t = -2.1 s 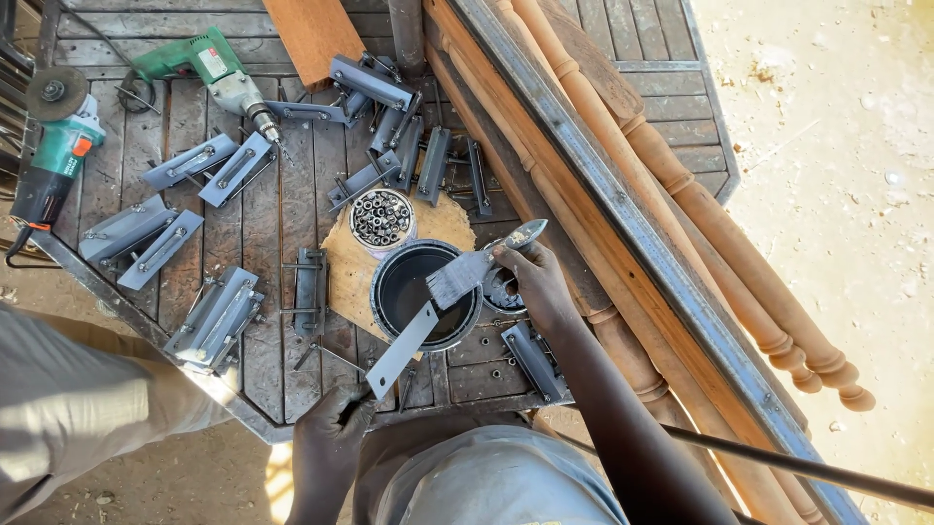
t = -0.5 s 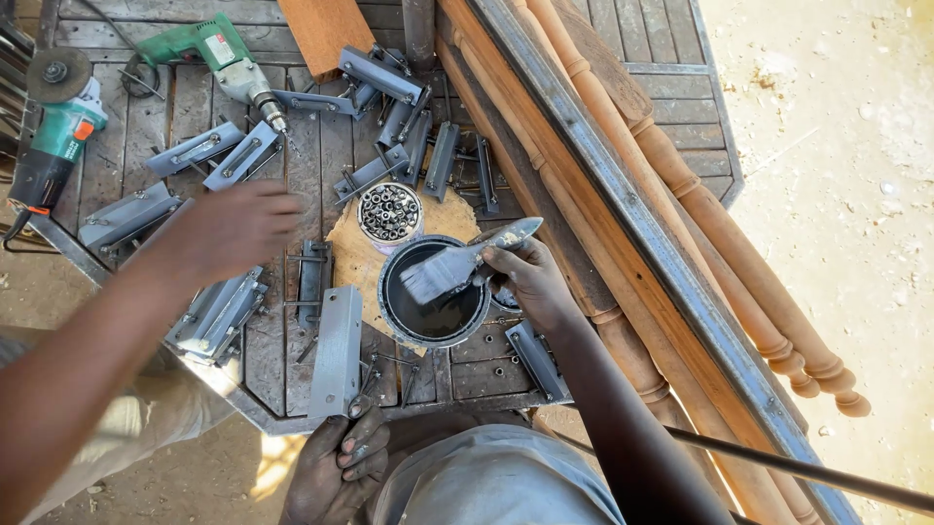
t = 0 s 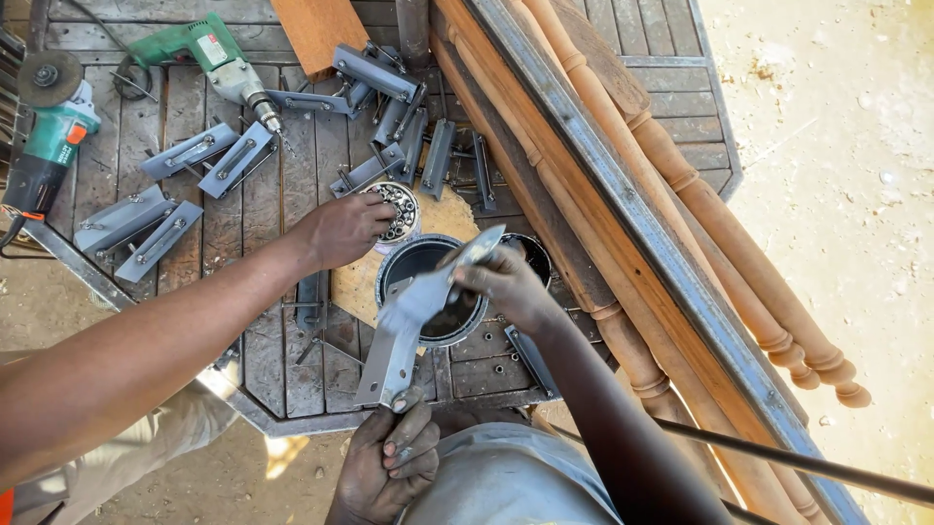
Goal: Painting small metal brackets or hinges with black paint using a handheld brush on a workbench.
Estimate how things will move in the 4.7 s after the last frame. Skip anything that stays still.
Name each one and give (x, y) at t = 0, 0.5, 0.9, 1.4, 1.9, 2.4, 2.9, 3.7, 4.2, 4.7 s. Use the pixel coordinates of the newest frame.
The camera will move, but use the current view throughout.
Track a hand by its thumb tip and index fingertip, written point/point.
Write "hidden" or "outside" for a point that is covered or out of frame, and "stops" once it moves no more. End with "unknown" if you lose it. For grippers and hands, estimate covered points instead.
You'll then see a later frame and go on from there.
paintbrush: (444, 277) (458, 263) (461, 248) (405, 272) (443, 262) (475, 260) (439, 277) (447, 255) (464, 241) (474, 231)
grey metal angle bracket: (391, 350) (398, 338) (386, 348) (352, 364) (367, 350) (403, 299) (405, 292) (405, 292) (409, 298) (405, 306)
left hand: (343, 282)/(341, 281) (200, 182)/(217, 177) (375, 397)/(395, 399) (342, 412)/(334, 421) (336, 404)/(329, 402) (370, 340)/(362, 342) (375, 335)/(369, 339) (375, 334)/(367, 336) (375, 351)/(365, 343) (369, 359)/(360, 356)
right hand: (452, 275)/(447, 273) (471, 252)/(469, 261) (469, 248)/(468, 244) (400, 277)/(414, 274) (444, 262)/(459, 267) (483, 249)/(481, 252) (442, 272)/(443, 282) (454, 242)/(455, 250) (479, 222)/(477, 229) (492, 212)/(489, 220)

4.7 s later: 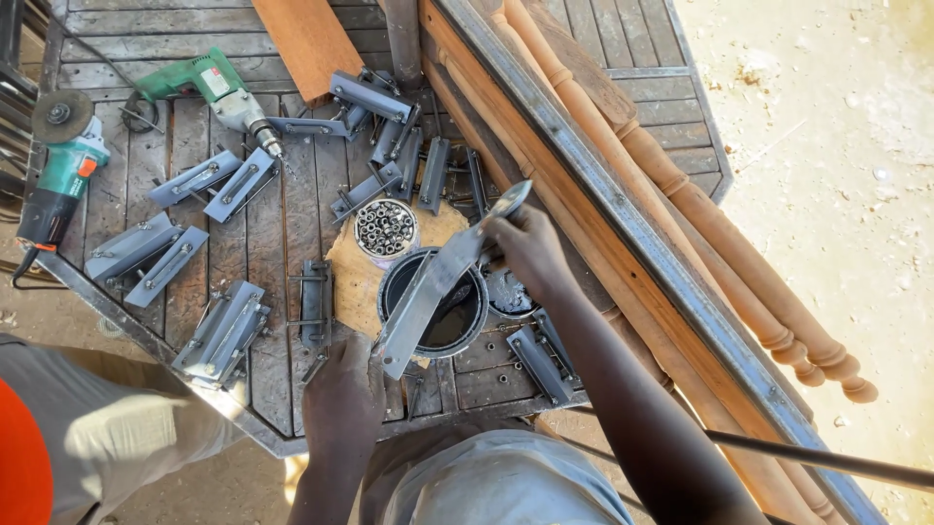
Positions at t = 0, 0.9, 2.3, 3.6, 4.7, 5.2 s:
paintbrush: (473, 241) (463, 251) (479, 241) (500, 226) (506, 215) (461, 256)
grey metal angle bracket: (409, 316) (402, 317) (411, 317) (416, 309) (410, 300) (423, 302)
left hand: (375, 370)/(366, 367) (355, 357)/(357, 342) (348, 335)/(341, 321) (361, 328)/(351, 315) (365, 319)/(371, 289) (381, 336)/(383, 332)
right hand: (489, 221)/(487, 229) (477, 253)/(470, 253) (491, 233)/(490, 241) (505, 229)/(506, 235) (509, 217)/(503, 223) (464, 249)/(466, 260)

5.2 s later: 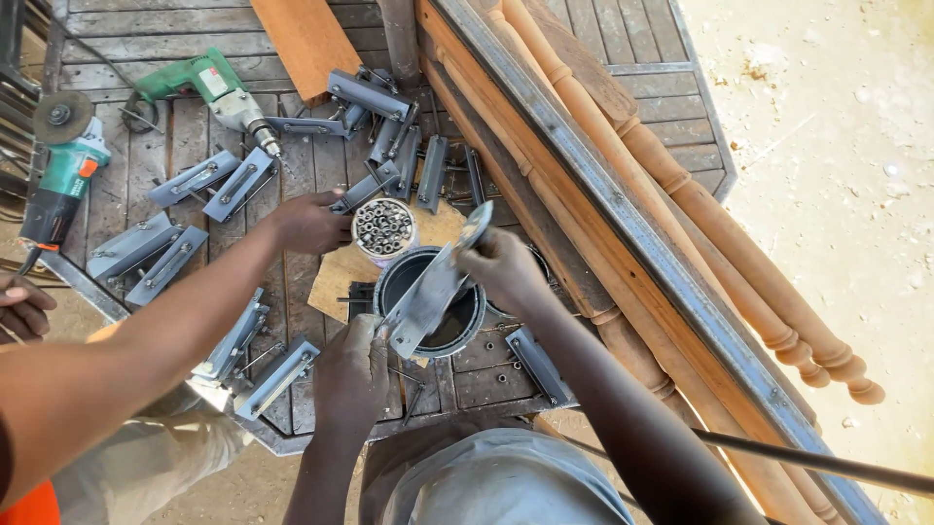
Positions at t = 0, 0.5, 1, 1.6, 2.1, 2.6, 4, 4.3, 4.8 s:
paintbrush: (455, 260) (467, 254) (508, 223) (511, 217) (491, 291) (507, 221) (525, 276) stops
grey metal angle bracket: (419, 305) (422, 306) (408, 314) (409, 320) (402, 312) (427, 318) (392, 336) (369, 343) (338, 376)
left hand: (376, 339)/(378, 335) (375, 352)/(370, 351) (360, 355)/(361, 347) (356, 353)/(364, 352) (401, 385)/(398, 369) (412, 374)/(421, 365) (354, 388)/(356, 389) (324, 398)/(327, 392) (282, 424)/(286, 413)
right hand: (459, 252)/(461, 263) (475, 248)/(472, 253) (518, 226)/(510, 232) (520, 215)/(519, 220) (510, 288)/(501, 284) (523, 221)/(519, 220) (541, 275)/(539, 277) (543, 283)/(536, 285) (455, 369)/(461, 378)

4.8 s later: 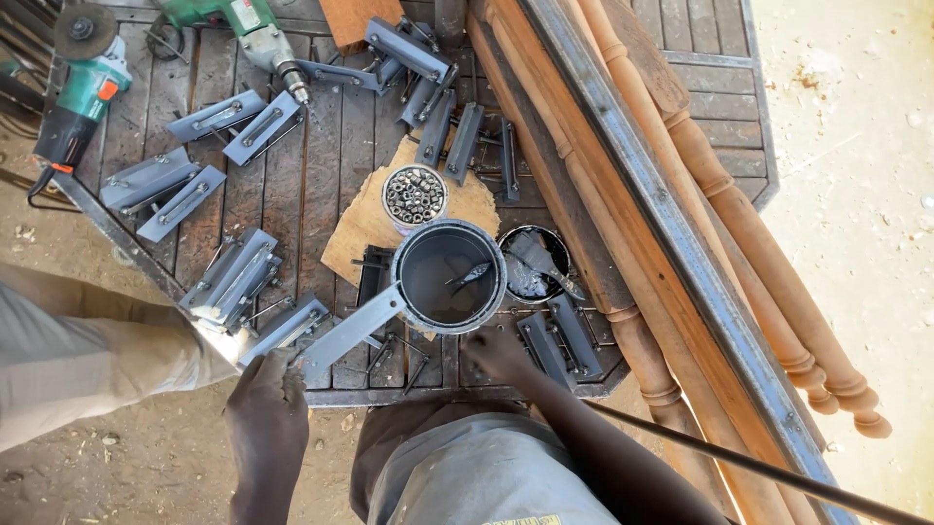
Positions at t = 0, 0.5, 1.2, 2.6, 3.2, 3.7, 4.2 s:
grey metal angle bracket: (350, 332) (319, 342) (277, 324) (467, 281) (477, 296) (462, 316) (438, 292)
metal strap with two long bolts: (416, 373) (416, 373) (427, 378) (502, 287) (497, 292) (459, 317) (440, 293)
left hand: (290, 373)/(294, 363) (265, 368)/(271, 352) (255, 328)/(241, 314) (430, 217)/(432, 216) (442, 235)/(444, 234) (419, 267)/(417, 266) (383, 268)/(383, 269)
right hand: (465, 341)/(469, 351) (422, 377)/(436, 358) (428, 385)/(443, 370) (520, 303)/(503, 306) (506, 299)/(513, 293) (481, 320)/(510, 296) (453, 348)/(454, 335)

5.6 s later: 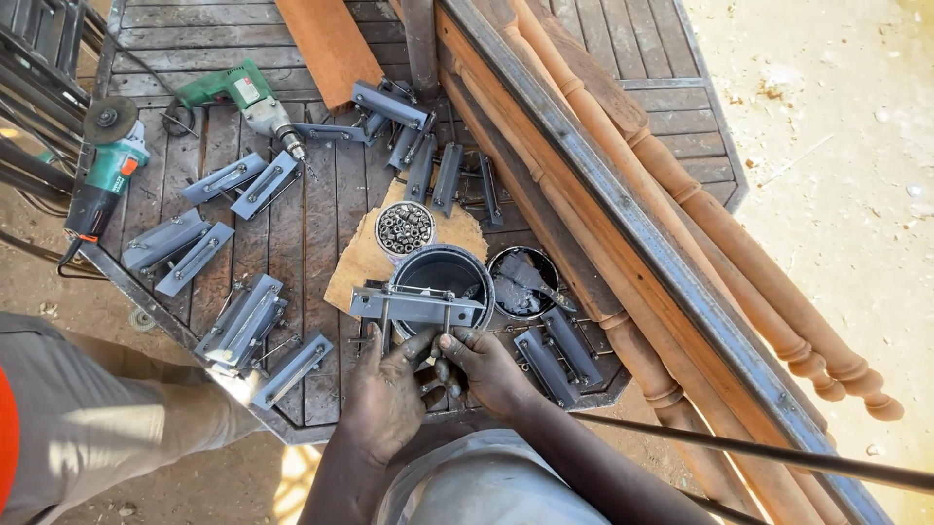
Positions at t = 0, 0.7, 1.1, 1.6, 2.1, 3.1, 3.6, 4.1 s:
paintbrush: (536, 281) (536, 281) (536, 281) (536, 281) (528, 277) (508, 231) (445, 253) (443, 269)
grey metal angle bracket: (416, 308) (410, 311) (430, 305) (342, 315) (331, 296) (323, 313) (313, 318) (307, 322)
metal strap with two long bolts: (419, 296) (425, 298) (446, 295) (396, 291) (350, 286) (344, 303) (335, 307) (333, 313)
left hand: (373, 331)/(443, 326) (391, 345)/(451, 324) (439, 331)/(451, 340) (367, 366)/(309, 317) (337, 362)/(291, 287) (349, 361)/(282, 299) (339, 376)/(269, 314) (340, 378)/(271, 322)
right hand: (439, 338)/(441, 357) (445, 340)/(441, 363) (443, 342)/(443, 366) (519, 300)/(520, 298) (544, 288)/(541, 273) (525, 263)/(524, 243) (461, 269)/(454, 261) (438, 268)/(451, 265)

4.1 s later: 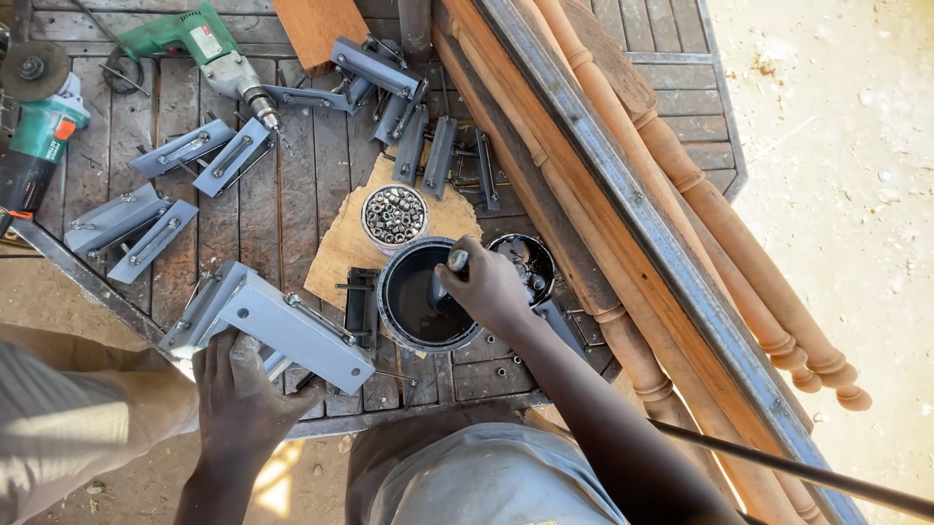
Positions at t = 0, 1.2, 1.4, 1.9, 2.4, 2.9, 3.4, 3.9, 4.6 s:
paintbrush: (448, 276) (511, 291) (514, 291) (522, 290) (559, 287) (554, 320) (529, 324) stops
grey metal angle bracket: (292, 330) (321, 305) (325, 300) (318, 301) (325, 312) (368, 304) (389, 307) (393, 305) (379, 286)
metal strap with two long bolts: (321, 318) (347, 293) (351, 288) (343, 287) hidden hidden hidden hidden hidden
left hand: (330, 387)/(251, 333) (353, 362)/(267, 303) (363, 352)/(275, 290) (357, 356)/(263, 321) (353, 333)/(291, 321) (403, 297)/(330, 310) (429, 309)/(361, 296) (435, 303)/(369, 288) (420, 284)/(347, 279)
right hand: (438, 269)/(452, 265) (498, 271)/(495, 287) (497, 269)/(493, 288) (500, 272)/(496, 293) (528, 273)/(527, 287) (497, 313)/(499, 310) (466, 310)/(471, 299) (469, 315)/(474, 300) (479, 306)/(481, 292)

